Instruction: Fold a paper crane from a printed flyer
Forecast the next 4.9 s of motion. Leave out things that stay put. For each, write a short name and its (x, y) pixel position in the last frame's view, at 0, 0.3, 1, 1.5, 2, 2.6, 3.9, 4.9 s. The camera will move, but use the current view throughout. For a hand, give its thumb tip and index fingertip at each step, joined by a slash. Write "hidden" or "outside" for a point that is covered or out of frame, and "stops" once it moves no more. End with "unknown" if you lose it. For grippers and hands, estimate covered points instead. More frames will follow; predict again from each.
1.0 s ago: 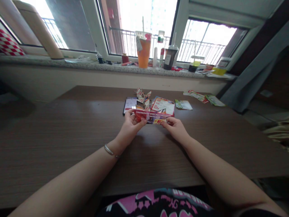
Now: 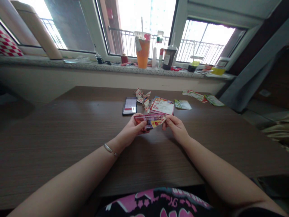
folded red-bordered printed flyer: (151, 121) (153, 121) (156, 121) (156, 122) (157, 122) (157, 122) stops
left hand: (148, 121)/(143, 117) (148, 124)/(142, 116) (149, 128)/(147, 119) (149, 129)/(149, 122) (149, 130)/(151, 123) (150, 131)/(150, 121) (150, 131)/(144, 115) (147, 127)/(137, 111)
right hand: (166, 119)/(162, 123) (165, 119)/(161, 119) (163, 119)/(163, 120) (162, 120)/(162, 120) (159, 124)/(164, 122) (161, 121)/(165, 118) (165, 119)/(166, 119) (169, 115)/(168, 114)

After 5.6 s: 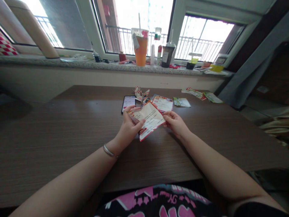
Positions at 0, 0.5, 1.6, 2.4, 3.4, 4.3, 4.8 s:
folded red-bordered printed flyer: (149, 119) (146, 119) (149, 123) (148, 122) (150, 122) (152, 123) (155, 123)
left hand: (144, 121)/(135, 107) (139, 120)/(131, 106) (148, 137)/(151, 133) (146, 128)/(144, 127) (143, 128)/(145, 129) (143, 131)/(149, 134) (146, 133)/(149, 126)
right hand: (162, 116)/(164, 115) (160, 120)/(158, 115) (160, 129)/(157, 122) (158, 130)/(158, 130) (162, 123)/(156, 121) (163, 127)/(159, 127) (161, 135)/(158, 137)

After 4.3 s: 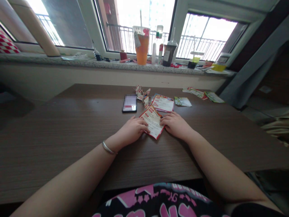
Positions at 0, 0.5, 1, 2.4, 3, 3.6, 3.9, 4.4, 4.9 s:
folded red-bordered printed flyer: (153, 122) (156, 122) (158, 122) (160, 121) (159, 120) (159, 120) (160, 120) (163, 120) (164, 120)
left hand: (144, 130)/(150, 133) (147, 132)/(150, 125) (144, 130)/(149, 129) (150, 138)/(156, 132) (151, 139)/(158, 132) (151, 140)/(158, 131) (151, 140)/(158, 131) (153, 143)/(160, 132) (152, 142)/(160, 134)
right hand: (164, 126)/(160, 126) (162, 134)/(159, 135) (167, 135)/(161, 135) (163, 124)/(164, 123) (163, 123)/(165, 122) (162, 121)/(166, 122) (164, 121)/(167, 121) (167, 121)/(168, 120) (162, 129)/(163, 129)

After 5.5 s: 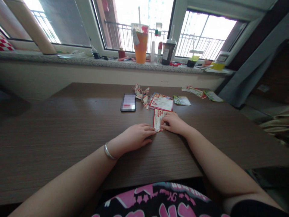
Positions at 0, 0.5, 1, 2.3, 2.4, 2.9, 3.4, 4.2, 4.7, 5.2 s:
left hand: (151, 141)/(158, 134) (151, 141)/(158, 134) (153, 140)/(159, 132) (147, 139)/(148, 137) (147, 138)/(147, 137) (150, 140)/(156, 132) (152, 140)/(157, 133) (149, 137)/(150, 135) (151, 137)/(156, 131) (151, 138)/(155, 133)

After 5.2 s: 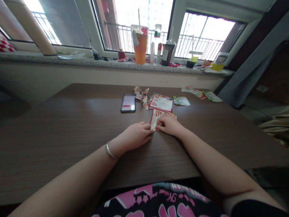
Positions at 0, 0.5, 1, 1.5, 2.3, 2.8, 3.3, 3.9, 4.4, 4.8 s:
folded red-bordered printed flyer: (160, 119) (160, 120) (160, 119) (161, 119) (158, 119) (154, 118) stops
left hand: (151, 138)/(154, 133) (152, 137)/(158, 131) (150, 134)/(152, 134) (147, 134)/(148, 136) (149, 136)/(154, 135) (149, 139)/(155, 132) (149, 139)/(155, 134) stops
right hand: (156, 128)/(158, 127) (156, 128)/(158, 127) (156, 128)/(157, 127) (156, 128)/(158, 127) (154, 128)/(156, 126) (156, 125)/(160, 124) (155, 127)/(159, 123) (157, 124)/(162, 116) (160, 119)/(164, 114) (163, 117)/(166, 114)

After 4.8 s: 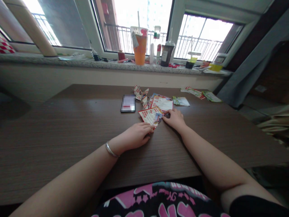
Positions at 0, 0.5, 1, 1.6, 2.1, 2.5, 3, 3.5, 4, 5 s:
folded red-bordered printed flyer: (153, 116) (153, 116) (152, 117) (147, 118) (147, 119) (148, 120) (149, 120) (150, 122) (149, 123) (150, 125)
left hand: (149, 137)/(153, 134) (148, 137)/(154, 134) (149, 135)/(155, 135) (148, 136)/(150, 137) (150, 137)/(149, 121) (149, 139)/(148, 120) (150, 139)/(154, 125) (150, 143)/(156, 132) (150, 138)/(155, 129) (148, 139)/(152, 132)
right hand: (163, 117)/(165, 114) (165, 115)/(166, 116) (166, 114)/(167, 115) (158, 121)/(159, 111) (151, 135)/(151, 117) (150, 134)/(152, 116) (158, 120)/(159, 111) (161, 118)/(159, 114) (157, 122)/(154, 116) (159, 117)/(158, 118)

